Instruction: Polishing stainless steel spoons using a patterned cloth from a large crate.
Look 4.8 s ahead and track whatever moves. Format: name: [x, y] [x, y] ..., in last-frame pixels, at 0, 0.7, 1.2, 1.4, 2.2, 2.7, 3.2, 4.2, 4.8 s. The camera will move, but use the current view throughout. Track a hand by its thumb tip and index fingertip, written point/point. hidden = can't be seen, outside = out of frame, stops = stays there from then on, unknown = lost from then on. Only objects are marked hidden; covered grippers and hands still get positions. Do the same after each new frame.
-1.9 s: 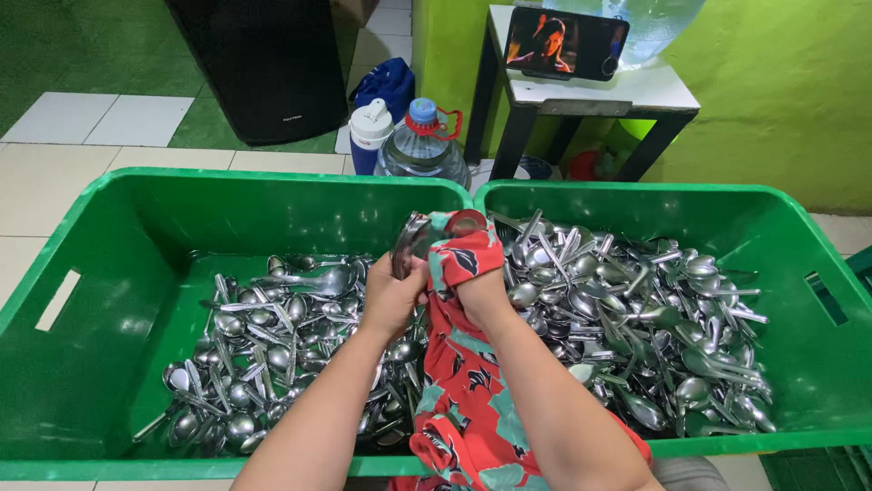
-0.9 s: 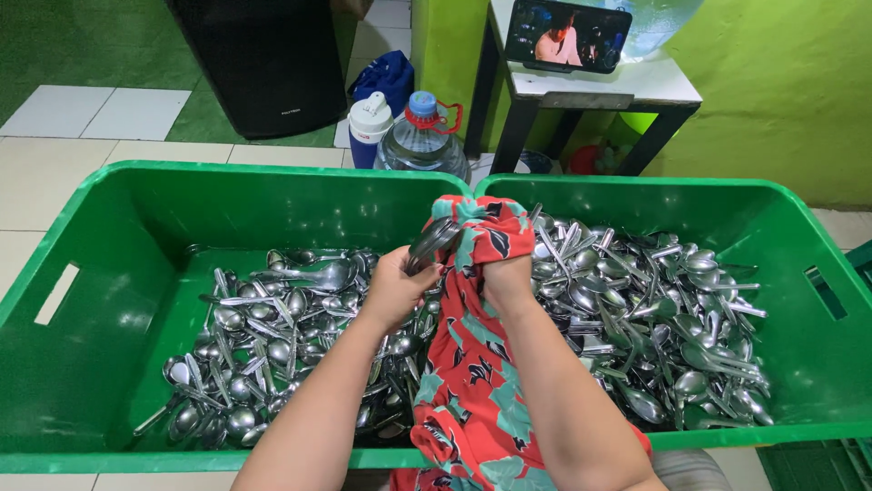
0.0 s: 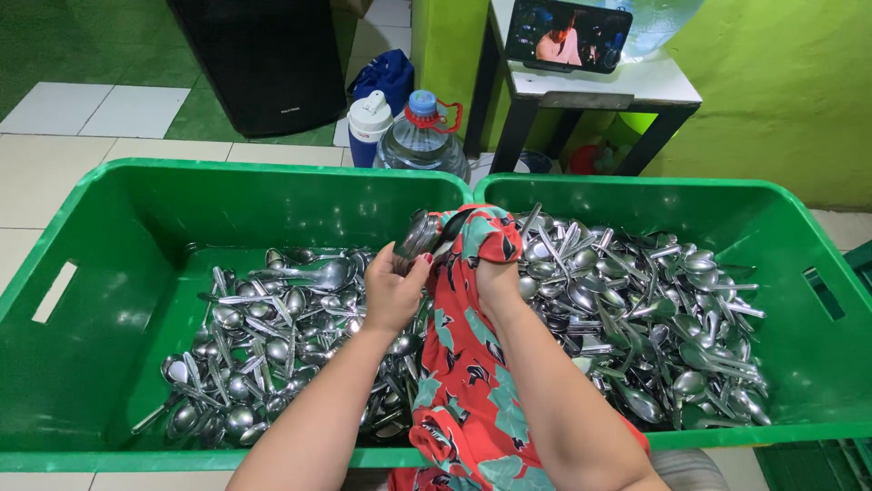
bunch of steel spoons: [414, 241] [421, 242] [423, 245] [418, 244] [409, 225] [412, 220] [419, 234] [414, 235] [428, 235]
steel spoon: [451, 230] [479, 215] [492, 208] [485, 210] [525, 174] [587, 192] hidden hidden hidden
left hand: [424, 256]/[421, 266] [437, 261]/[432, 264] [451, 256]/[438, 264] [447, 255]/[432, 260] [412, 238]/[428, 235] [414, 244]/[427, 235] [431, 249]/[431, 261] [432, 254]/[427, 263] [442, 260]/[431, 267]
right hand: [476, 227]/[472, 224] [469, 229]/[462, 242] [473, 222]/[474, 242] [459, 232]/[462, 247] [485, 223]/[481, 226] [534, 217]/[537, 221] [533, 205]/[511, 238] [443, 234]/[439, 224] [452, 230]/[455, 212]

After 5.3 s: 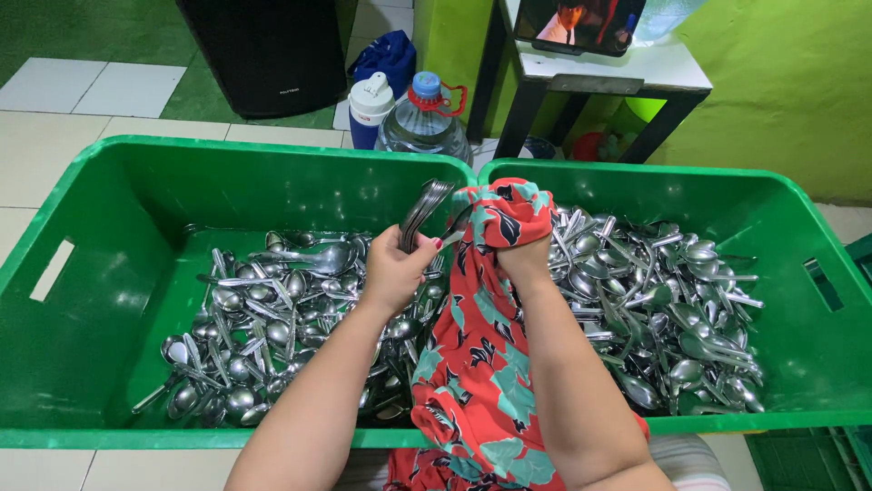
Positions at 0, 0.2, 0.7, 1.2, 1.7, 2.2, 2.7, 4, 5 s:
steel spoon: [455, 228] [456, 223] [465, 205] [480, 204] [499, 197] [494, 190] [530, 160] hidden hidden
left hand: [440, 243]/[430, 249] [434, 239]/[425, 248] [427, 239]/[422, 248] [435, 245]/[432, 250] [449, 233]/[433, 251] [441, 233]/[420, 243] [418, 231]/[431, 223] [432, 251]/[431, 255] [436, 252]/[428, 256]
right hand: [475, 195]/[473, 186] [468, 194]/[465, 189] [442, 212]/[437, 215] [456, 207]/[454, 228] [484, 198]/[484, 222] [432, 225]/[442, 221] [489, 211]/[490, 204] [494, 212]/[483, 224] [491, 221]/[485, 221]

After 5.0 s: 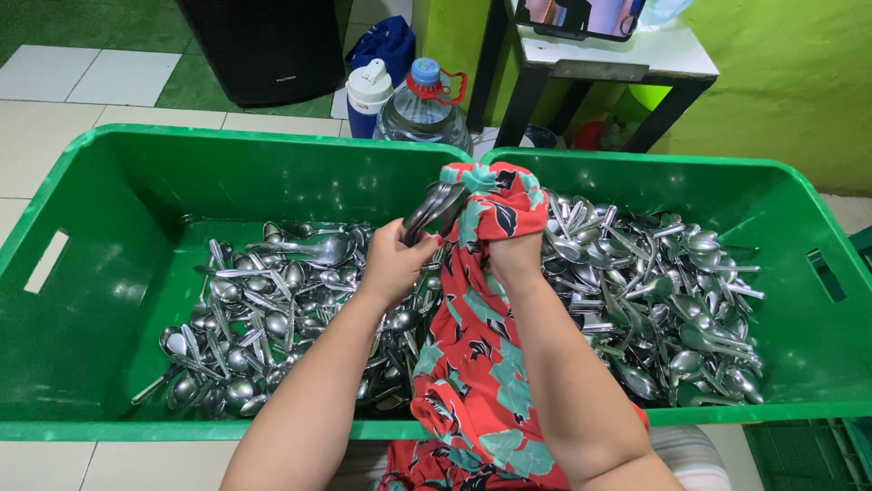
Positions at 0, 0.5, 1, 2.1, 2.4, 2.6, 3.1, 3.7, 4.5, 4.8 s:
bunch of steel spoons: [431, 213] [419, 213] [411, 213] [409, 213] [408, 205] [402, 198] [413, 197] [406, 211] [410, 217] [422, 217]
steel spoon: [462, 208] [455, 213] [458, 195] [500, 181] [490, 198] [497, 210] [491, 225] hidden hidden hidden
steel spoon: hidden hidden hidden hidden hidden hidden hidden [442, 196] [463, 200] [458, 208]
left hand: [436, 243]/[428, 247] [429, 237]/[422, 247] [414, 235]/[418, 228] [438, 228]/[420, 240] [420, 234]/[420, 234] [408, 232]/[425, 218] [416, 219]/[419, 220] [431, 226]/[429, 228] [428, 238]/[425, 242] [430, 243]/[431, 248]
right hand: [491, 211]/[485, 211] [485, 202]/[470, 201] [445, 212]/[436, 220] [452, 211]/[456, 232] [444, 228]/[438, 213] [449, 215]/[445, 198] [472, 211]/[475, 188] [516, 194]/[498, 199] [435, 217]/[449, 222] [471, 193]/[458, 225]

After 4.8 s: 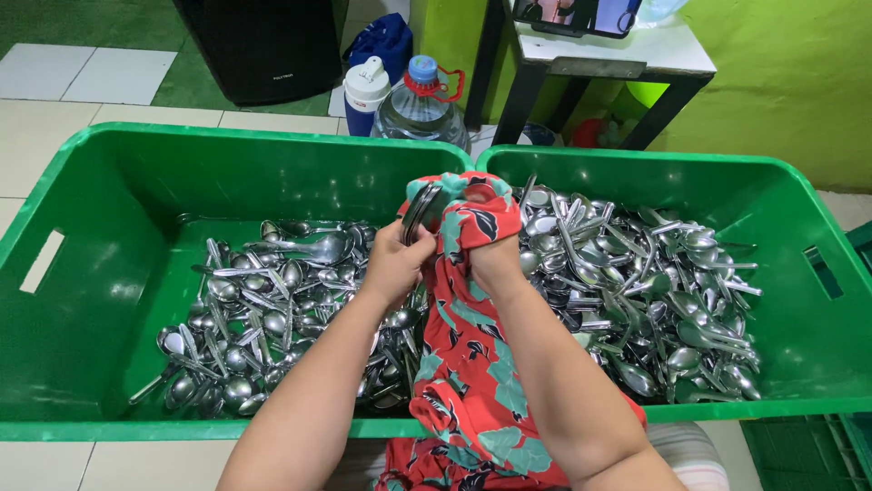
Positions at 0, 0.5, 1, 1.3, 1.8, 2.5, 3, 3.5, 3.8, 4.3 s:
bunch of steel spoons: [422, 213] [418, 209] [401, 213] [401, 214] [410, 215] [408, 214] [401, 201] [416, 195] [408, 203] [410, 207]
steel spoon: [459, 204] [451, 218] [448, 199] [452, 193] [504, 180] [499, 178] [506, 159] hidden hidden hidden
steel spoon: hidden hidden hidden hidden hidden hidden hidden hidden [441, 188] [464, 191]
left hand: [431, 238]/[432, 244] [434, 239]/[431, 240] [424, 228]/[421, 237] [416, 228]/[415, 232] [442, 227]/[429, 239] [446, 218]/[427, 230] [413, 236]/[417, 229] [417, 212]/[428, 203] [430, 219]/[427, 222] [441, 231]/[434, 230]
right hand: [472, 189]/[458, 221] [476, 184]/[474, 212] [440, 207]/[446, 231] [426, 216]/[437, 237] [502, 184]/[495, 206] [449, 193]/[456, 219] [455, 215]/[461, 224] [520, 187]/[514, 190] [503, 194]/[482, 183] [491, 195]/[480, 186]

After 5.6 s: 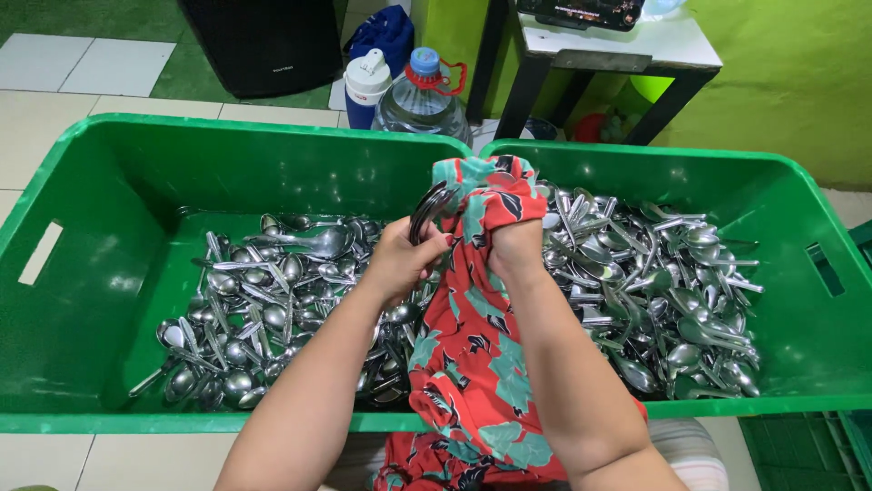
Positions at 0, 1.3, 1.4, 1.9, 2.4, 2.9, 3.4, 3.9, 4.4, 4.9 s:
bunch of steel spoons: [428, 213] [430, 214] [420, 213] [409, 210] [401, 207] [405, 196] [406, 195] [419, 202] stops
steel spoon: hidden [472, 176] [469, 180] [507, 174] [499, 176] [510, 159] hidden hidden hidden hidden
steel spoon: hidden hidden hidden hidden hidden hidden [431, 181] [466, 184] [462, 197] [459, 209]
left hand: [450, 239]/[440, 244] [430, 228]/[433, 233] [427, 226]/[427, 229] [444, 223]/[434, 229] [442, 222]/[424, 225] [416, 229]/[415, 225] [418, 209]/[417, 209] [439, 231]/[437, 230] [442, 235]/[436, 240] [438, 230]/[433, 237]
right hand: [472, 189]/[484, 198] [463, 195]/[454, 204] [459, 195]/[451, 205] [469, 192]/[464, 204] [452, 203]/[452, 218] [447, 203]/[447, 218] [486, 187]/[471, 215] [434, 214]/[445, 233] [454, 202]/[461, 227] [493, 182]/[494, 212]

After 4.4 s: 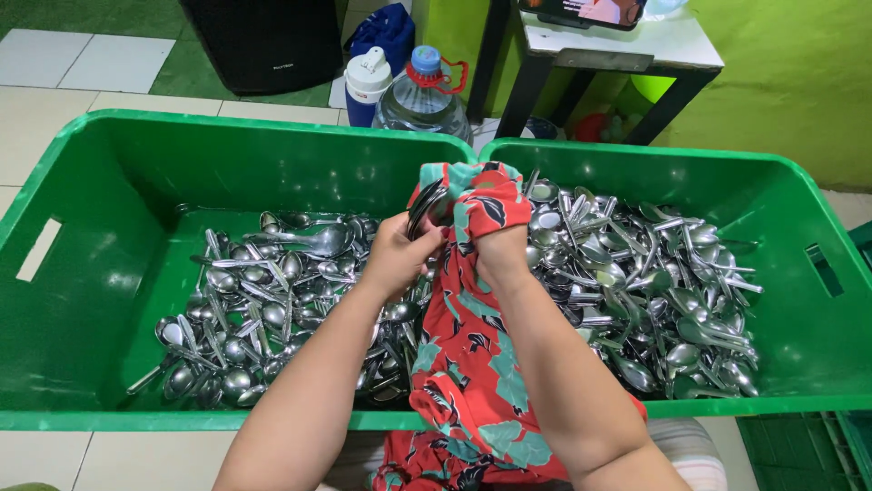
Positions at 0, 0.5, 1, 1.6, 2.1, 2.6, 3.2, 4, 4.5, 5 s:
bunch of steel spoons: [426, 209] [421, 205] [414, 207] [429, 213] [423, 216] [410, 207] [409, 198] [421, 203] [429, 215] [433, 217]
steel spoon: [463, 194] [460, 206] [465, 185] [496, 171] [514, 170] [509, 169] [574, 192] hidden hidden hidden
steel spoon: hidden hidden hidden hidden hidden hidden hidden [466, 184] [489, 173] [494, 180]
left hand: [443, 232]/[436, 237] [438, 227]/[433, 235] [433, 219]/[428, 231] [445, 227]/[440, 235] [451, 227]/[437, 231] [449, 216]/[431, 221] [418, 219]/[432, 204] [445, 221]/[438, 229] [445, 229]/[443, 236] [451, 240]/[446, 243]
right hand: [455, 199]/[462, 224] [494, 180]/[495, 209] [479, 187]/[475, 217] [477, 191]/[474, 214] [476, 197]/[478, 215] [450, 214]/[452, 228] [466, 203]/[474, 213] [450, 201]/[462, 221] [466, 192]/[476, 214] [476, 200]/[488, 220]

